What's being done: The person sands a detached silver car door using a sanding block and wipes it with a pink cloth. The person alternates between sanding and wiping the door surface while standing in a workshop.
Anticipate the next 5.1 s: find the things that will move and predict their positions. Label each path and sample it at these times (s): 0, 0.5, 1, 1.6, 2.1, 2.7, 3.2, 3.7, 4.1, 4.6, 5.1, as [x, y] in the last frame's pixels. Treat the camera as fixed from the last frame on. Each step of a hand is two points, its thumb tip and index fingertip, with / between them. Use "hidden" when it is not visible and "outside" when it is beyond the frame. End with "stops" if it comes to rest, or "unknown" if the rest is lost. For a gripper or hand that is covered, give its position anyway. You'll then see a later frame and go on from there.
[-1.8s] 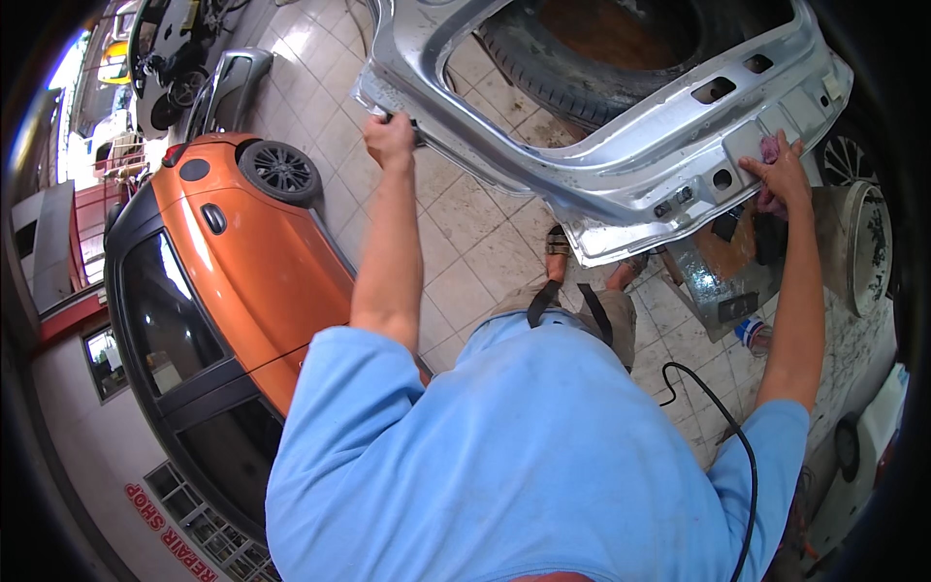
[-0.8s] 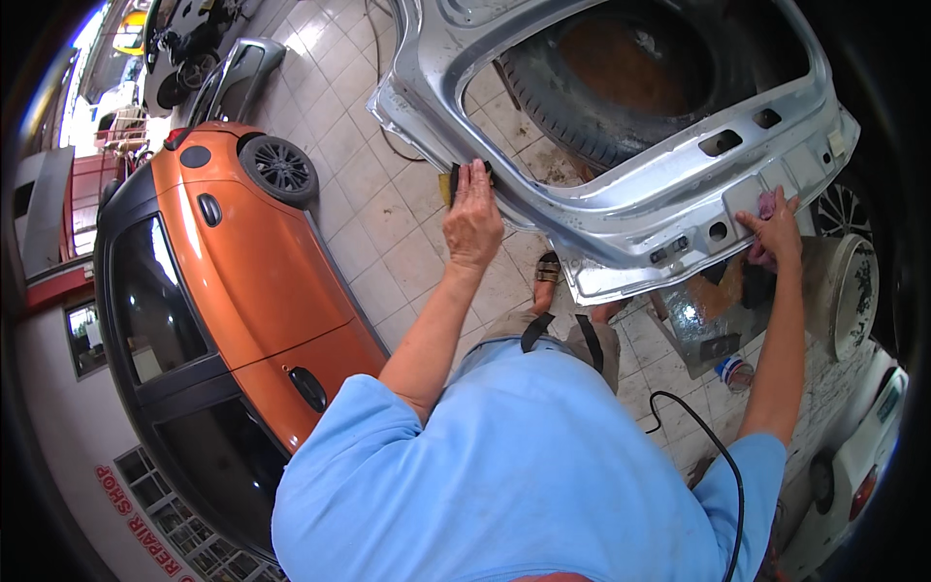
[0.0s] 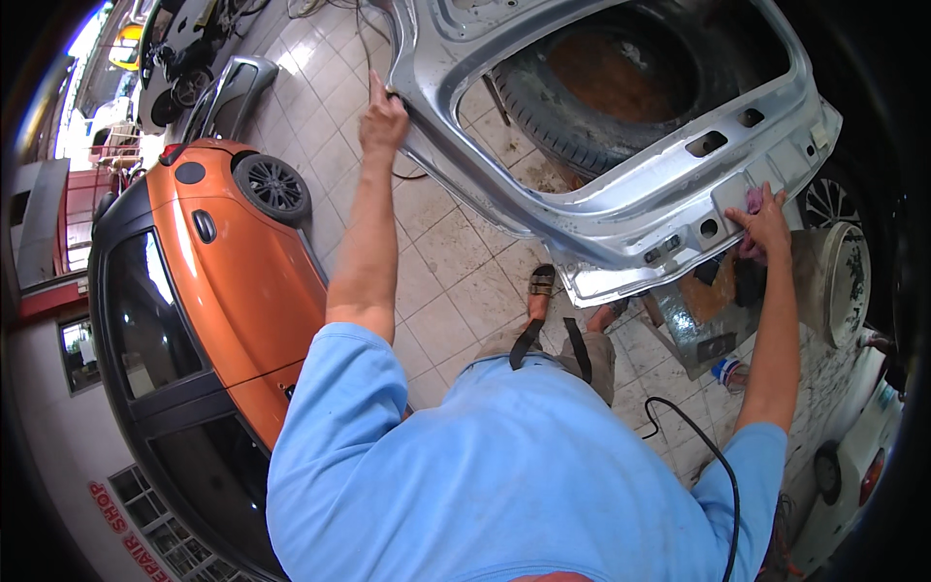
yellow sanding block with black sandpaper: [393, 102] [461, 134] [479, 148] [587, 182] [598, 190] [655, 176] [650, 199] [665, 196] [607, 228] [582, 225] [702, 206]
pink cloth: [752, 221] [752, 219] [744, 215] [741, 213] [736, 207] [734, 199] stops
left hand: [389, 103]/[380, 84] [479, 150]/[484, 149] [502, 169]/[506, 164] [621, 231]/[605, 185] [603, 240]/[620, 209] [665, 237]/[669, 185] [656, 261]/[666, 205] [669, 255]/[682, 203] [607, 289]/[632, 236] [584, 284]/[598, 233] [713, 247]/[714, 214]
right hand: [729, 211]/[769, 179] [727, 212]/[768, 180] [721, 208]/[764, 177] [717, 208]/[762, 179] [712, 207]/[758, 178] [712, 206]/[757, 180] [709, 205]/[756, 176] [712, 202]/[757, 177] [710, 204]/[756, 180] [713, 199]/[752, 178] [726, 190]/[750, 175]

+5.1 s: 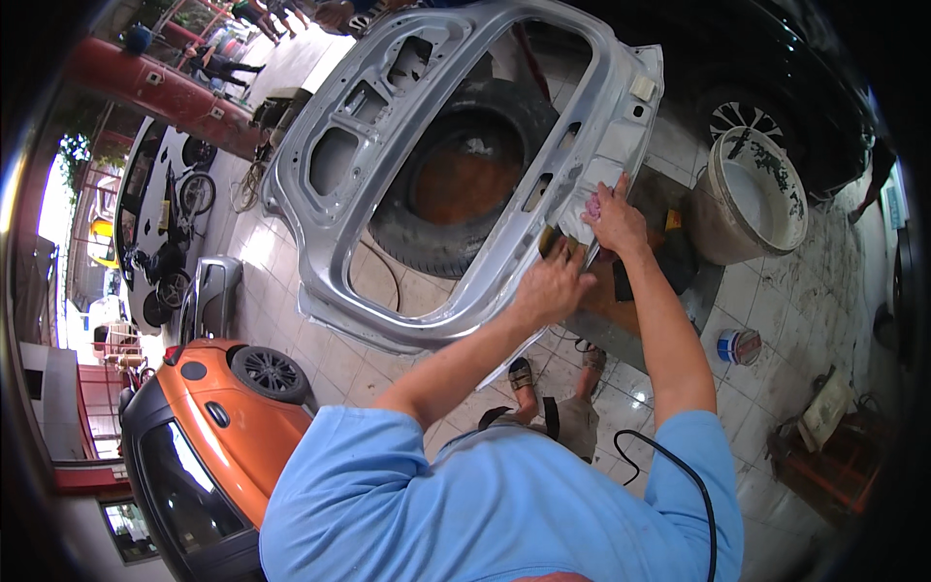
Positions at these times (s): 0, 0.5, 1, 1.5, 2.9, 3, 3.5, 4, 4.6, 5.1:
yellow sanding block with black sandpaper: [561, 246] [559, 241] [552, 202] [558, 202] [540, 288] [557, 261] [459, 361] [470, 264] [459, 283] [527, 161]
pink cloth: [595, 210] [613, 201] [617, 206] [613, 205] [628, 181] [629, 182] [641, 182] [581, 206] stops
left hand: [591, 272]/[578, 243] [586, 259]/[571, 244] [614, 230]/[573, 204] [607, 216]/[566, 197] [543, 315]/[560, 287] [564, 286]/[579, 258] [472, 386]/[479, 365] [473, 284]/[468, 255] [498, 315]/[482, 281] [533, 191]/[545, 177]
right hand: [585, 214]/[602, 182] [602, 203]/[616, 168] [609, 212]/[611, 173] [607, 211]/[608, 174] [623, 184]/[632, 153] [621, 187]/[630, 152] [633, 200]/[635, 148] [572, 211]/[581, 193] [577, 219]/[583, 188] [579, 209]/[585, 188]

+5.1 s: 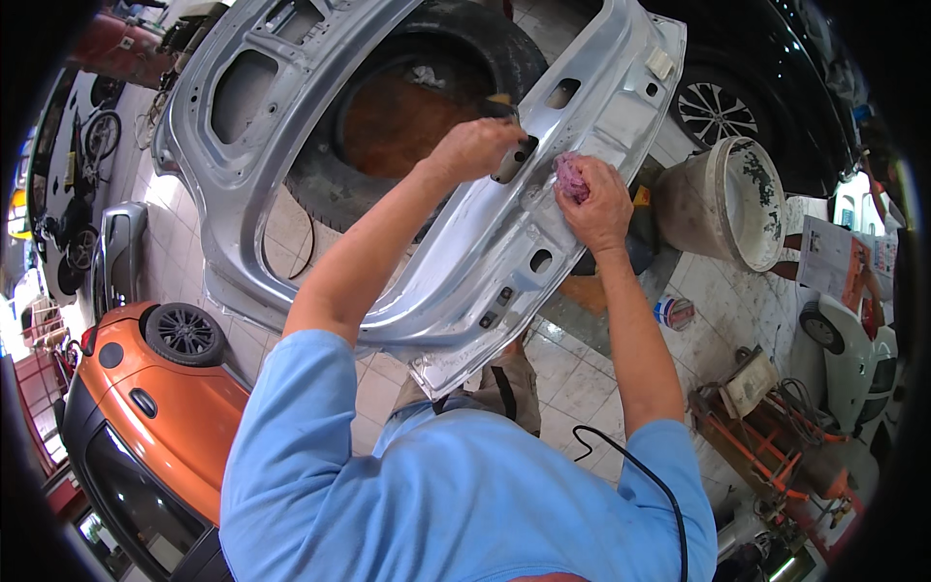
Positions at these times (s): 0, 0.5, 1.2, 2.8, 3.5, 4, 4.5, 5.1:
yellow sanding block with black sandpaper: [502, 112] [488, 150] [522, 147] [571, 101] [536, 133] [570, 169] [643, 85] [625, 135]
pink cloth: [572, 178] [571, 178] [578, 179] [577, 186] [579, 175] [743, 198] [700, 227] [703, 232]
white soap bar: [659, 63] [659, 63] [659, 63] [659, 63] [659, 63] [659, 63] [654, 57] [639, 91]
left hand: [505, 150]/[521, 135] [495, 142]/[515, 136] [508, 165]/[526, 164] [555, 119]/[567, 107] [552, 155]/[549, 127] [589, 176]/[579, 161] [661, 67]/[633, 51] [638, 108]/[626, 98]
right hand: [562, 185]/[575, 163] [562, 187]/[573, 163] [568, 188]/[577, 164] [566, 193]/[579, 171] [568, 176]/[585, 160] [730, 196]/[736, 185] [692, 233]/[689, 217] [687, 218]/[685, 218]

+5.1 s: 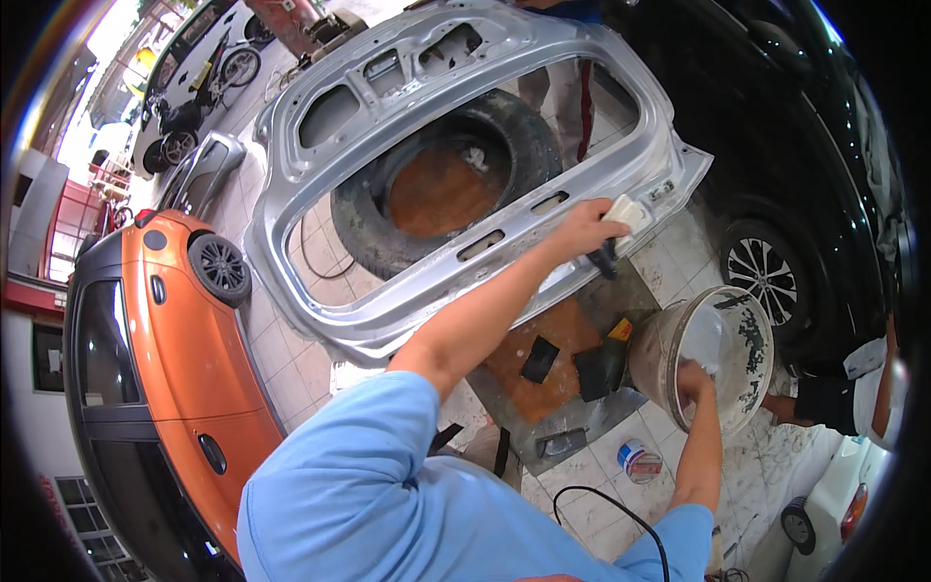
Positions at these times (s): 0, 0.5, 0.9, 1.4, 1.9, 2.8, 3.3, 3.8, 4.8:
yellow sanding block with black sandpaper: [602, 258] [499, 297] [428, 313] hidden hidden [300, 264] [313, 174] stops
pink cloth: [684, 387] [668, 321] [451, 283] [450, 309] [465, 284] [375, 241] [410, 354] [424, 371] [409, 390]
white soap bar: [627, 217] [518, 250] [491, 265] [451, 287] [415, 269] [364, 244] [408, 332] [432, 353] [418, 377]
left hand: [621, 234]/[618, 222] [513, 271]/[528, 234] [446, 264]/[469, 248] [448, 303]/[464, 271] [439, 311]/[458, 287] [331, 256]/[369, 234] [325, 174]/[337, 163] [316, 165]/[329, 154] [470, 84]/[485, 59]
right hand: [671, 368]/[671, 368] [686, 303]/[685, 287] [458, 274]/[477, 256] [477, 294]/[460, 265] [479, 296]/[464, 267] [366, 231]/[377, 226] [393, 328]/[415, 332] [419, 344]/[436, 356] [409, 368]/[428, 383]

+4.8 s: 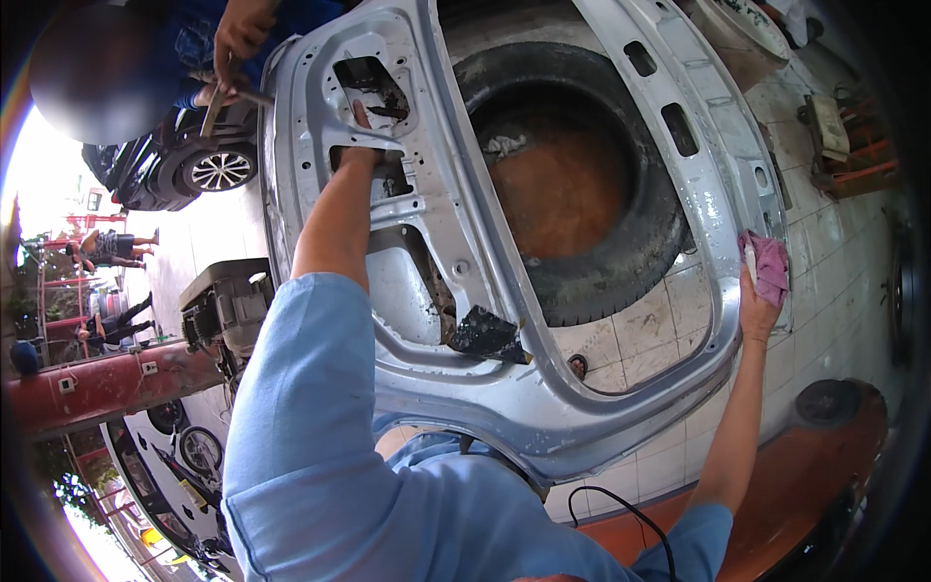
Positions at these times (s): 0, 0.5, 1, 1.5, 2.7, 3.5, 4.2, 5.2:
pink cloth: [768, 266] [767, 268] [763, 263] [766, 261] [770, 274] [746, 234] [603, 153] [702, 309]
white soap bar: [749, 262] [749, 265] [744, 257] [747, 255] [752, 269] [725, 221] [569, 154] [670, 308]
left hand: [385, 132]/[359, 106] [397, 127]/[402, 111] [371, 174]/[371, 172] [434, 148]/[436, 143] [393, 106]/[391, 103] [588, 191]/[589, 177] [591, 197]/[598, 200] [555, 197]/[547, 190]
right hand: [746, 266]/[763, 246] [745, 270]/[764, 250] [737, 264]/[755, 246] [740, 263]/[757, 243] [747, 274]/[765, 257] [715, 226]/[723, 211] [570, 150]/[574, 138] [674, 313]/[688, 282]

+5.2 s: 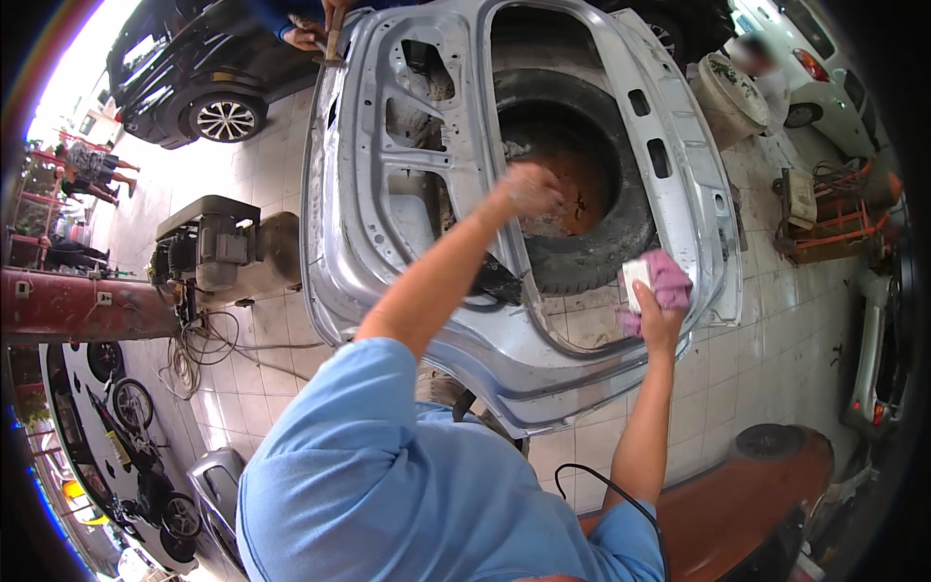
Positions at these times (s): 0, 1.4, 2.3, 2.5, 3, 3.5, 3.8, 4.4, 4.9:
pink cloth: [663, 285] [685, 357] [686, 351] [652, 350] [623, 344] [595, 357] [590, 368] [632, 334] [694, 284]
white soap bar: [637, 282] [667, 346] [668, 342] [628, 347] [599, 348] [580, 345] [563, 335] [565, 331] [522, 382]
left hand: [553, 186]/[547, 183] [475, 97]/[473, 90] [569, 308]/[566, 294] [614, 348]/[612, 321] [599, 348]/[599, 329] [592, 377]/[597, 316] [572, 358]/[581, 326] [580, 344]/[582, 323] [538, 383]/[534, 361]
right hand: [641, 285]/[653, 264] [669, 347]/[678, 336] [669, 342]/[678, 328] [632, 349]/[642, 326] [625, 336]/[612, 317] [611, 346]/[589, 327] [612, 359]/[603, 340] [607, 356]/[623, 321] [671, 299]/[682, 280]

